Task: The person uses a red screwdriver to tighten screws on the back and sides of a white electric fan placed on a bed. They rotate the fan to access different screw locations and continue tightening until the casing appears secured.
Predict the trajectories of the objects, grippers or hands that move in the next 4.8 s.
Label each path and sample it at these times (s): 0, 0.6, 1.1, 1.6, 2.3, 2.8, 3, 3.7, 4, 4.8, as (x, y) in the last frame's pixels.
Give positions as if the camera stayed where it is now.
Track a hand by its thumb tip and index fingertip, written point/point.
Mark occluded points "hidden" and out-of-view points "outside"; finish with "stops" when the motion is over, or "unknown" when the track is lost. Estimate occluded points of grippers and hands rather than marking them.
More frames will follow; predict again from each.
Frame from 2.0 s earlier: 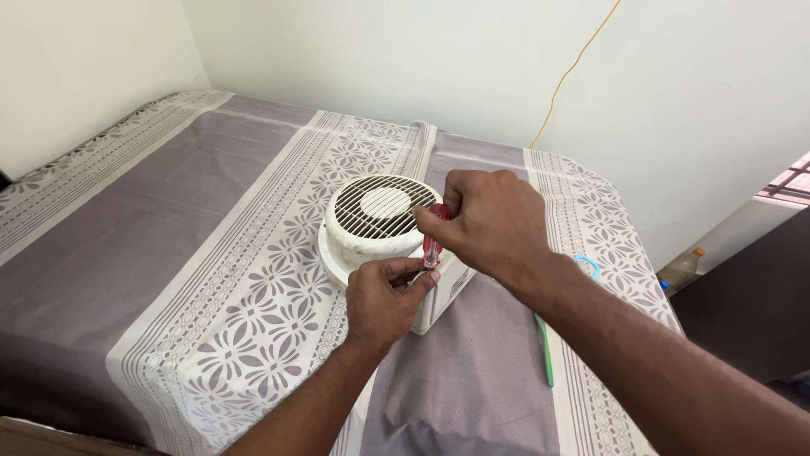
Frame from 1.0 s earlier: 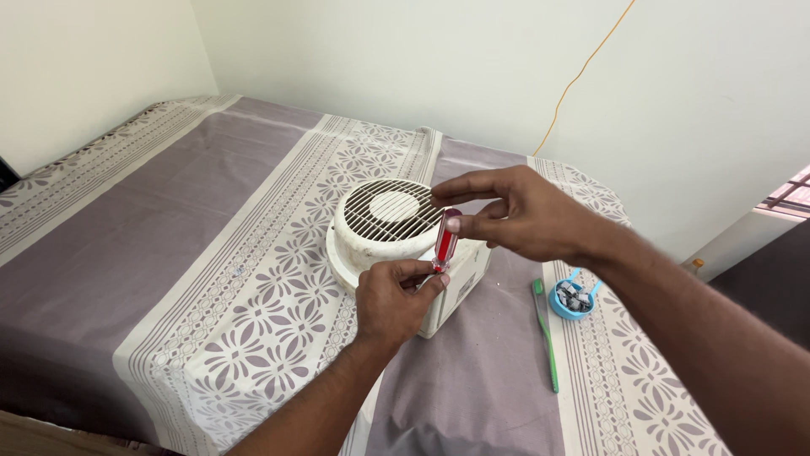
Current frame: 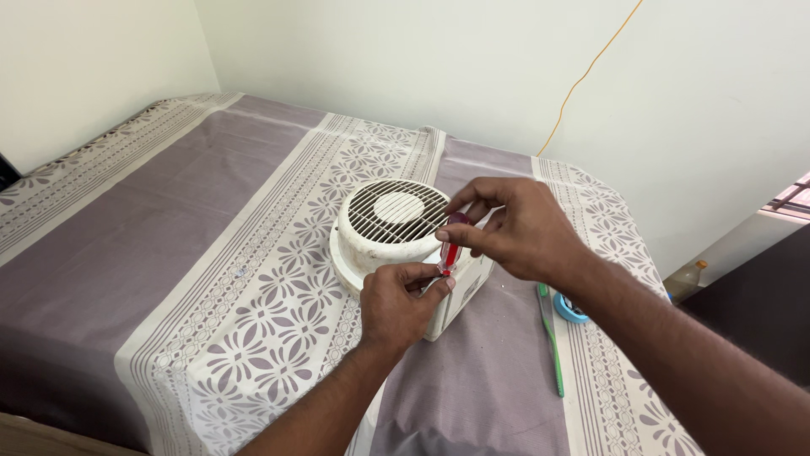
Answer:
red-handled screwdriver: (447, 263) (446, 262) (447, 263) (447, 261) (445, 266) (446, 263) (447, 263) (469, 224) (520, 191) (552, 298)
left hand: (452, 283)/(442, 274) (451, 282)/(440, 275) (452, 281)/(441, 273) (451, 282)/(441, 273) (450, 284)/(439, 275) (451, 282)/(441, 273) (451, 281)/(440, 271) (471, 247)/(454, 238) (506, 208)/(499, 195) (544, 293)/(534, 273)
right hand: (445, 237)/(453, 217) (419, 216)/(467, 235) (437, 232)/(441, 197) (456, 231)/(439, 208) (427, 229)/(467, 234) (422, 213)/(469, 248) (422, 214)/(473, 248) (471, 170)/(509, 206) (550, 135)/(572, 188) (551, 322)/(542, 341)

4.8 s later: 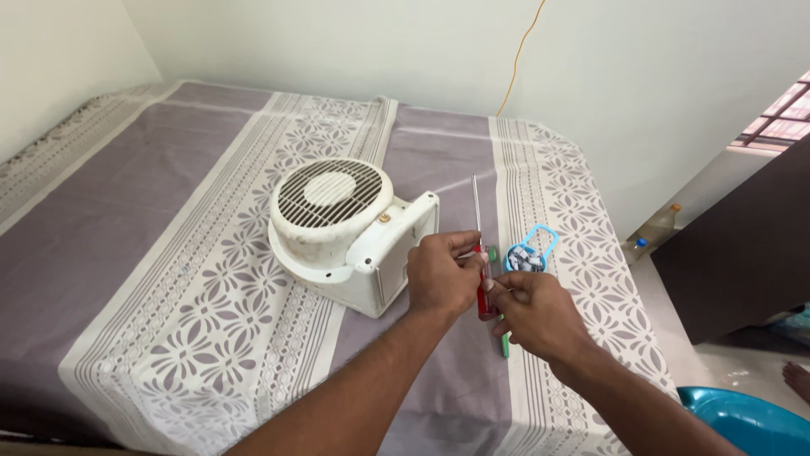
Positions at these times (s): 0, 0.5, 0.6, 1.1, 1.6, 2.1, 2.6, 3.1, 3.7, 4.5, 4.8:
red-handled screwdriver: (482, 260) (472, 292) (470, 297) (471, 302) (471, 293) stops
white electric fan: (348, 233) (348, 233) (348, 233) (348, 233) (348, 233) (350, 219) (350, 226) (350, 218) (370, 233) (366, 244) (367, 244)
left hand: (480, 255)/(473, 236) (467, 311)/(467, 295) (471, 319)/(467, 303) (469, 324)/(466, 311) (476, 287)/(469, 268) (413, 246)/(386, 210) (380, 278)/(353, 251) (349, 273)/(328, 242) (294, 265)/(303, 225) (280, 266)/(292, 220) (301, 278)/(290, 215)
right hand: (487, 283)/(483, 302) (475, 315)/(479, 328) (473, 319)/(480, 331) (470, 324)/(483, 347) (482, 264)/(486, 277) (446, 225)/(449, 184) (423, 227)/(410, 193) (416, 225)/(412, 192) (388, 288)/(409, 255) (360, 306)/(390, 281) (363, 301)/(393, 264)

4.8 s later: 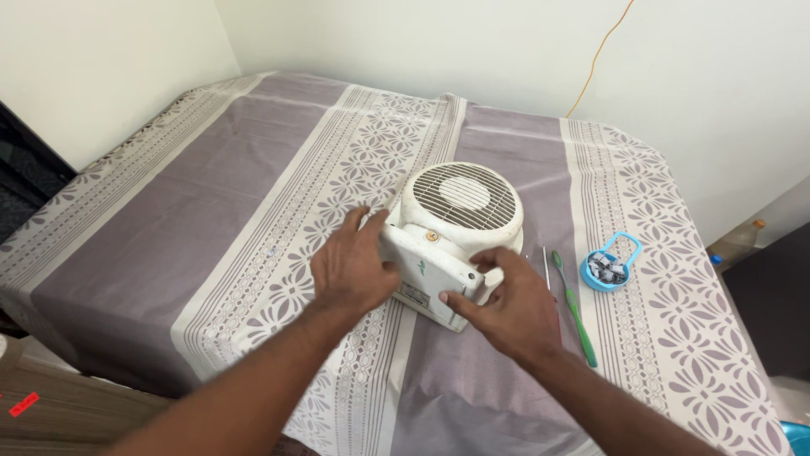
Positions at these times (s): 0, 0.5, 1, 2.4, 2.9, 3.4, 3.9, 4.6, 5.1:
red-handled screwdriver: (551, 291) (551, 291) (551, 303) (560, 225) (581, 141) (558, 160) (523, 177) (485, 236) (483, 253)
left hand: (388, 269)/(380, 208) (500, 274)/(497, 234) (560, 310)/(551, 287) (577, 257)/(562, 240) (496, 226)/(505, 211) (460, 230)/(466, 220) (458, 244)/(467, 233) (484, 276)/(476, 254) (487, 279)/(475, 255)
right hand: (451, 296)/(479, 263) (548, 248)/(559, 241) (579, 293)/(583, 299) (577, 261)/(575, 250) (622, 137)/(621, 127) (586, 117)/(577, 116) (540, 136)/(536, 123) (493, 215)/(490, 188) (484, 244)/(488, 214)

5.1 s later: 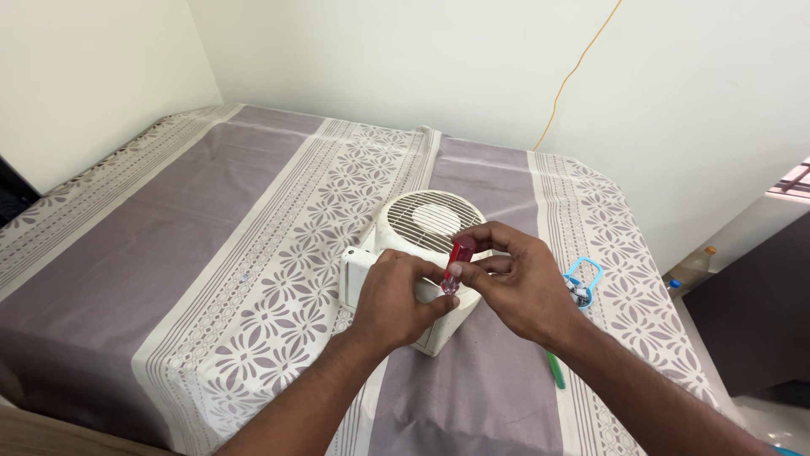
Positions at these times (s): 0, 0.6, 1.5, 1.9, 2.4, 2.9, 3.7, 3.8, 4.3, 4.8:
red-handled screwdriver: (452, 279) (449, 284) (456, 258) (449, 278) stops
right hand: (451, 270)/(456, 241) (443, 266)/(467, 248) (427, 254)/(469, 265) (461, 264)/(449, 208) (445, 267)/(442, 237) (420, 231)/(450, 258) (462, 263)/(453, 216) (460, 263)/(443, 226) (448, 268)/(440, 241) (428, 233)/(461, 257)

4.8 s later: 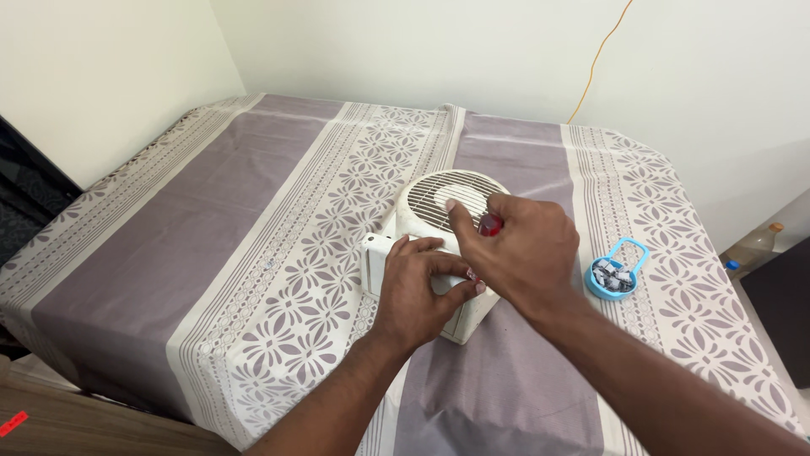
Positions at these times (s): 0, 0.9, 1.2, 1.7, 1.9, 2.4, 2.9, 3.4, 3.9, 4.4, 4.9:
right hand: (454, 214)/(490, 239) (502, 249)/(466, 203) (490, 240)/(468, 214) (452, 236)/(491, 241) (452, 211)/(490, 242) (458, 242)/(497, 240) (505, 238)/(473, 197) (482, 237)/(473, 210) (456, 222)/(495, 238) (456, 240)/(495, 246) (509, 257)/(478, 202)

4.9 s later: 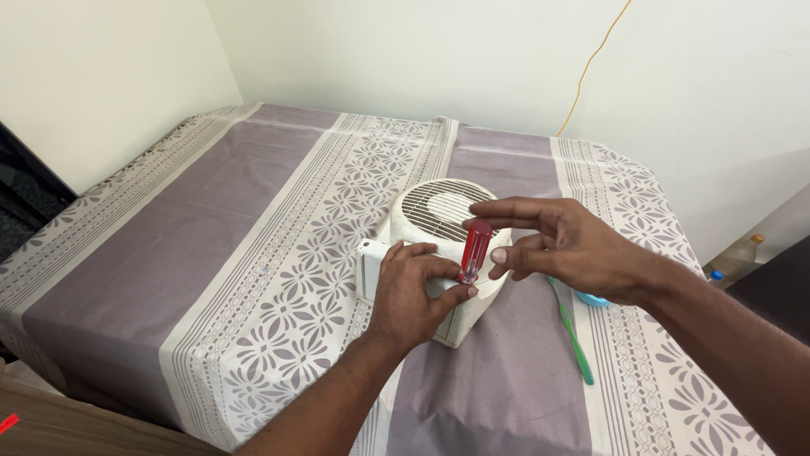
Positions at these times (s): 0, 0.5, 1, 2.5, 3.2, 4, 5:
right hand: (499, 261)/(470, 209) (476, 253)/(458, 219) (450, 253)/(486, 253) (487, 257)/(468, 219) (452, 238)/(498, 262) (480, 243)/(505, 198) (472, 232)/(510, 233)

